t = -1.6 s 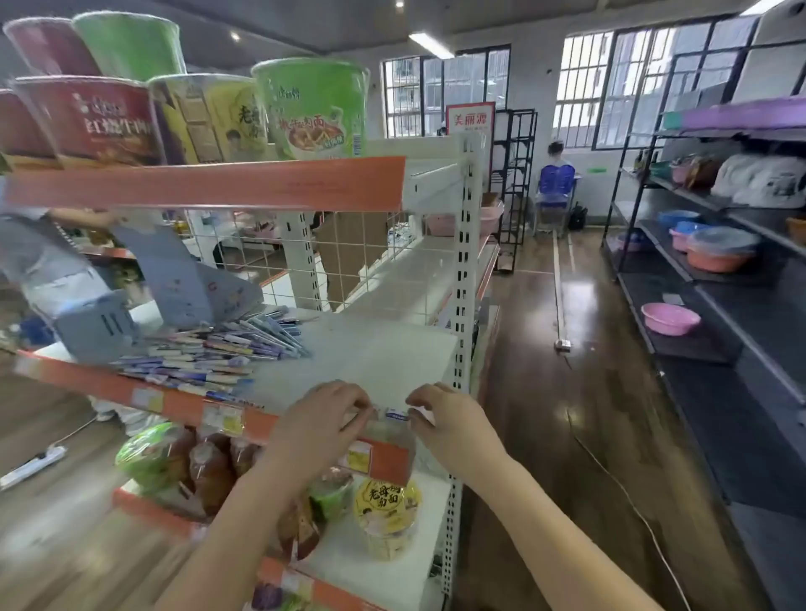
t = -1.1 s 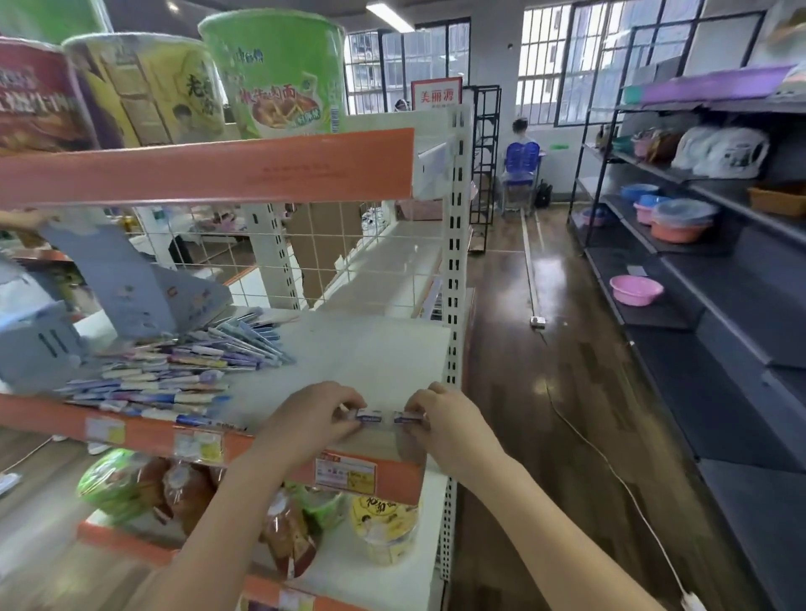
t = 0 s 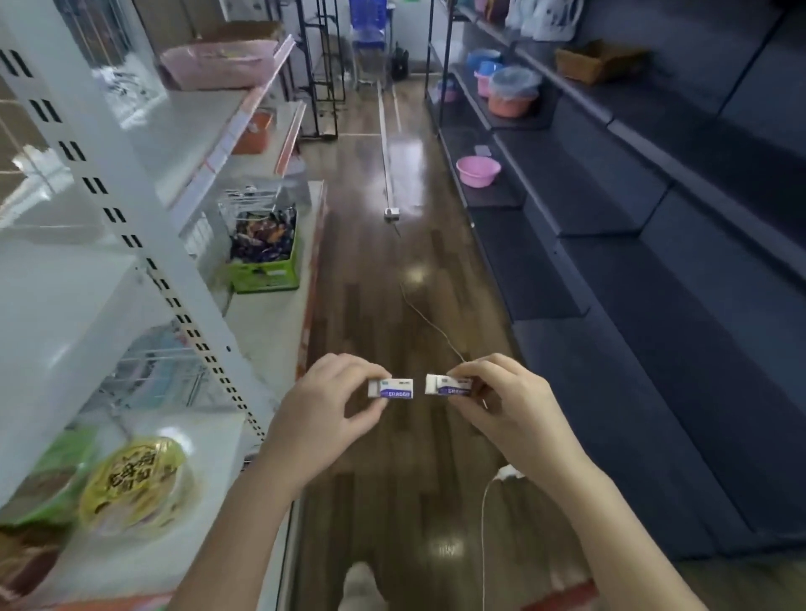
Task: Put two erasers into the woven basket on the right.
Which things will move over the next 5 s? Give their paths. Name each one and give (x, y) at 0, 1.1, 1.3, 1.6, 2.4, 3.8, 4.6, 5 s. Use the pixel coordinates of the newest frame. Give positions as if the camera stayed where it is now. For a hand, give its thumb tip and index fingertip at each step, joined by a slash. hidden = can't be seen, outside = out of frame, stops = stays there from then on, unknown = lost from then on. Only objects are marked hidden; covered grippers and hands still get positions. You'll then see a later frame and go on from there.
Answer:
white eraser with blue sleeve: (392, 388) (398, 148) (388, 126) (373, 102) (356, 64) (282, 13) (232, 26) (230, 36)
white eraser with blue sleeve: (448, 385) (422, 142) (409, 126) (393, 102) (369, 64) (287, 15) (234, 26) (230, 38)
left hand: (376, 407)/(385, 385) (395, 147)/(394, 142) (385, 124)/(386, 121) (370, 99)/(371, 97) (354, 62)/(354, 60) (284, 16)/(279, 12) (232, 26)/(226, 27) (229, 33)/(222, 35)
right hand: (448, 402)/(444, 379) (421, 142)/(420, 137) (409, 126)/(407, 122) (392, 101)/(392, 99) (369, 63)/(368, 61) (291, 15)/(285, 12) (236, 25)/(233, 25) (230, 34)/(228, 37)

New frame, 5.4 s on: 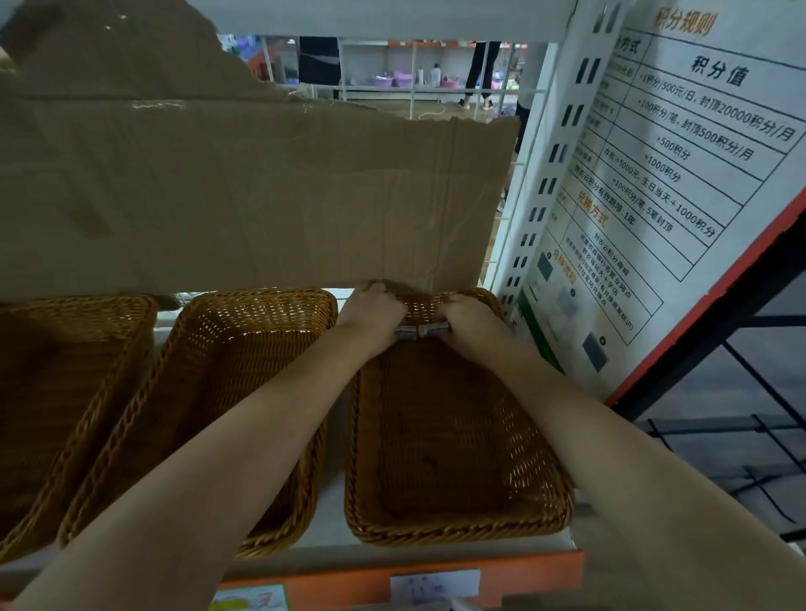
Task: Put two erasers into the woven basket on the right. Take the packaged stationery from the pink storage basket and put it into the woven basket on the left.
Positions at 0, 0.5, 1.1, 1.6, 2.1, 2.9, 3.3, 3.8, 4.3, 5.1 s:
left hand: (408, 326)/(397, 310) (406, 323)/(396, 305) (407, 332)/(395, 326) (355, 384)/(350, 382) outside/(14, 399) outside outside outside outside outside
right hand: (432, 322)/(434, 317) (431, 327)/(431, 313) (444, 343)/(439, 338) (439, 410)/(435, 400) (152, 389)/(169, 373) outside outside outside outside outside

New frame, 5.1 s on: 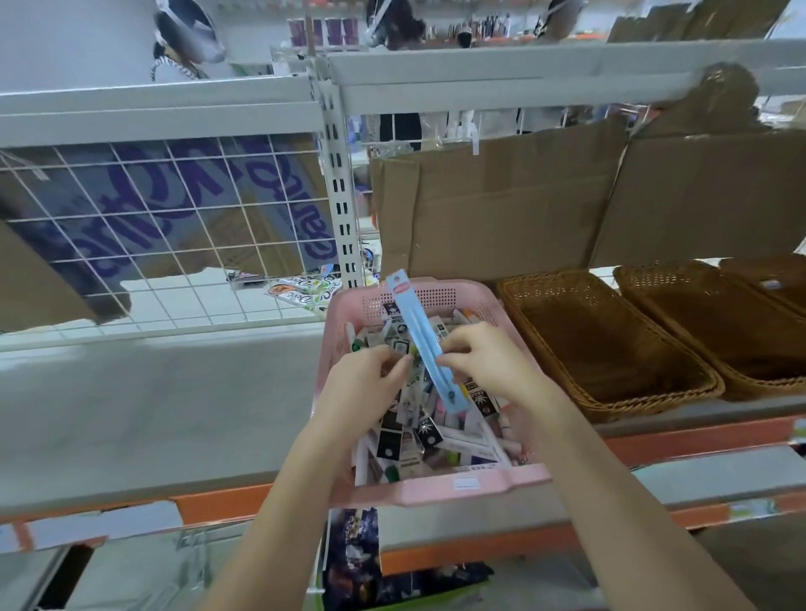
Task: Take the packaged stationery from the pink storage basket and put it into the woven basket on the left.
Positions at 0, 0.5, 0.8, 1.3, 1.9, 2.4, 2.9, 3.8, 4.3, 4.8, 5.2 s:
light blue pen refill packet: (426, 340) (388, 277) (375, 289) (381, 295) (384, 295) (395, 285) hidden hidden hidden hidden hidden
pink pen refill packet: hidden hidden hidden hidden (431, 319) (407, 299) (392, 295) (399, 299) (400, 286) (371, 299) (375, 300)
black and white pen refill packet: (476, 393) (476, 393) (476, 393) (476, 393) (476, 393) (476, 393) (476, 393) (450, 340) (404, 312) (382, 297) (387, 298)
black and white pen refill packet: (422, 422) (422, 422) (422, 422) (422, 422) (422, 422) (422, 422) (422, 422) (422, 422) (422, 422) (422, 422) (411, 400)
left hand: (411, 350)/(401, 379) (390, 307)/(416, 314) (383, 310)/(378, 347) (389, 311)/(386, 349) (395, 315)/(386, 352) (436, 331)/(432, 328) (406, 315)/(393, 360) (420, 325)/(396, 354) (429, 328)/(432, 358) (401, 316)/(402, 366) (402, 317)/(384, 367)
right hand: (435, 356)/(435, 359) (443, 337)/(437, 336) (443, 365)/(461, 367) (450, 365)/(450, 368) (455, 302)/(447, 307) (404, 259)/(400, 257) (437, 296)/(430, 290) (472, 313)/(463, 311) (400, 295)/(408, 301) (427, 414)/(441, 415) (426, 416)/(422, 414)

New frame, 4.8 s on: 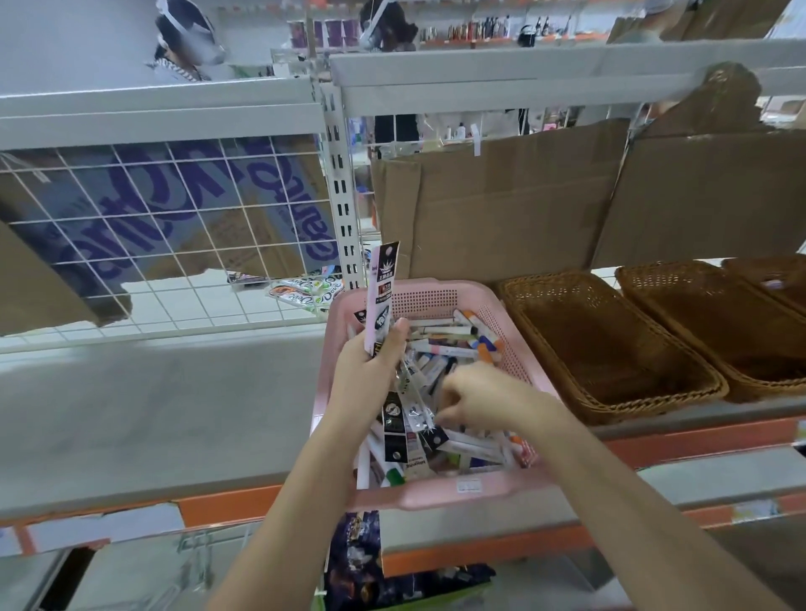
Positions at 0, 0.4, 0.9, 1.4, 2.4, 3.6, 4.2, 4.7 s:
pink pen refill packet: (373, 300) (377, 302) (382, 302) (399, 297) (367, 289) (594, 297) (580, 298) (589, 299)
black and white pen refill packet: (384, 299) (388, 299) (391, 298) (405, 289) (375, 288) (685, 288) (676, 279) (692, 279)
black and white pen refill packet: (419, 408) (414, 401) (438, 342) (415, 293) (387, 282) (666, 284) (644, 280) (666, 280)
left hand: (403, 317)/(404, 368) (404, 318)/(386, 368) (409, 320)/(390, 365) (446, 338)/(448, 333) (392, 304)/(385, 346) (614, 307)/(633, 340) (603, 313)/(616, 341) (613, 321)/(626, 347)
right hand: (429, 416)/(443, 416) (428, 417)/(424, 415) (477, 329)/(472, 331) (420, 247)/(412, 242) (466, 370)/(466, 368) (648, 356)/(635, 355) (631, 372)/(616, 370) (612, 299)/(608, 286)

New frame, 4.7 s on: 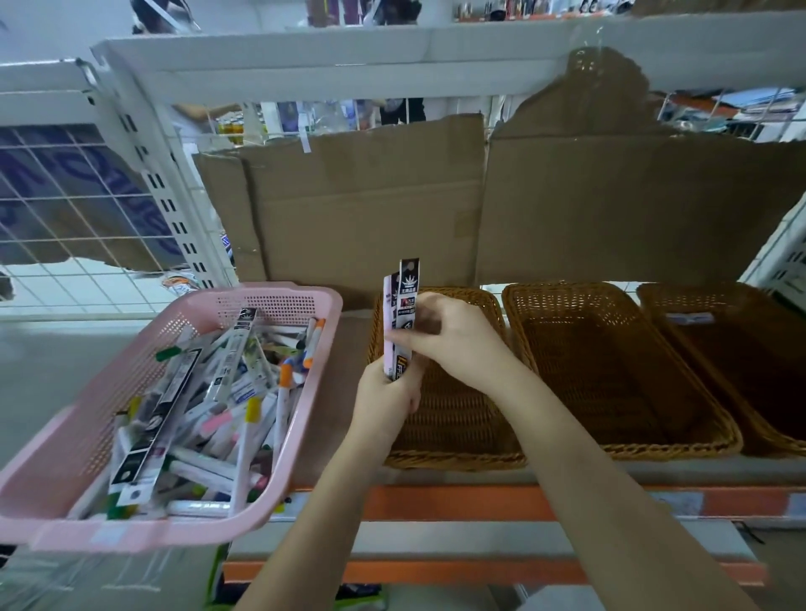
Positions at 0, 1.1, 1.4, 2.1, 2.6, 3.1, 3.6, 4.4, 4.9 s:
light blue pen refill packet: hidden (391, 316) (373, 322) (377, 323) (378, 320) (379, 318) (387, 318) (398, 323) (455, 307)
pink pen refill packet: (388, 325) (359, 320) (365, 281) (374, 251) (370, 260) (371, 256) (357, 291) (357, 356) (455, 296)
black and white pen refill packet: (395, 322) (425, 316) (436, 319) (398, 341) (396, 357) stops
black and white pen refill packet: (405, 317) (441, 316) (449, 322) (409, 348) (422, 352) (412, 358) stops
left hand: (420, 352)/(412, 385) (398, 338)/(419, 340) (380, 342)/(410, 354) (385, 343)/(415, 351) (388, 341)/(417, 352) (388, 340)/(417, 352) (393, 341)/(418, 357) (410, 359)/(414, 370) (447, 393)/(429, 413)
right hand: (381, 330)/(386, 314) (435, 297)/(429, 291) (441, 298)/(441, 292) (400, 335)/(409, 331) (428, 329)/(419, 331) (404, 336)/(412, 322) (395, 316)/(391, 311) (395, 329)/(392, 322) (462, 280)/(454, 276)

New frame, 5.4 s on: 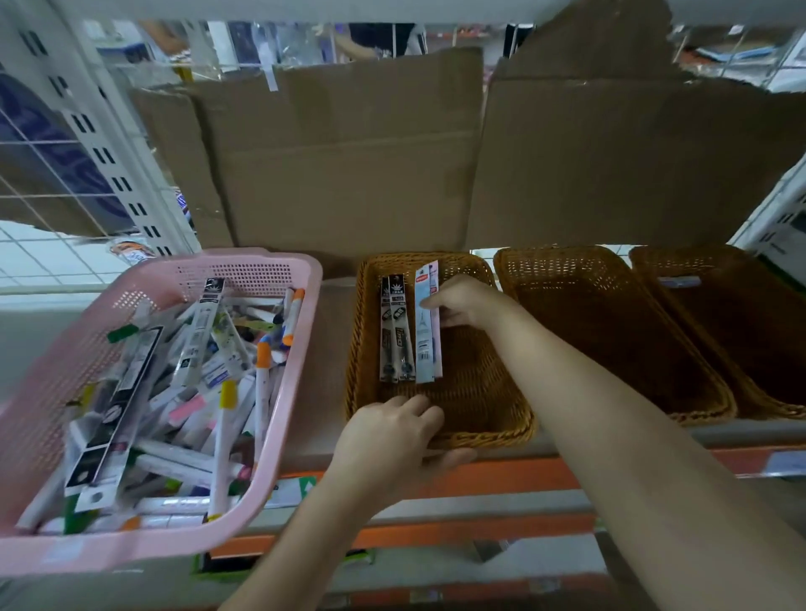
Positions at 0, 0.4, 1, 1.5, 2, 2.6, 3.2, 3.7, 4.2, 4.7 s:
light blue pen refill packet: (424, 324) (416, 322) (412, 332) (412, 332) (409, 331) (417, 317) (413, 334) stops
pink pen refill packet: (437, 320) (429, 315) (441, 313) (428, 327) (436, 355) stops
left hand: (473, 441)/(432, 431) (474, 440)/(432, 434) (476, 439)/(431, 433) (475, 432)/(432, 429) (471, 442)/(427, 433) (471, 436)/(429, 435) (470, 434)/(434, 421) (454, 403)/(435, 399) (294, 327)/(286, 320) (95, 349)/(94, 363)
right hand: (422, 306)/(421, 299) (413, 307)/(419, 303) (436, 286)/(436, 287) (422, 302)/(431, 306) (398, 310)/(409, 309) (421, 300)/(421, 302) (429, 301)/(426, 305) (483, 378)/(477, 367) (389, 310)/(386, 305) (201, 351)/(211, 341)

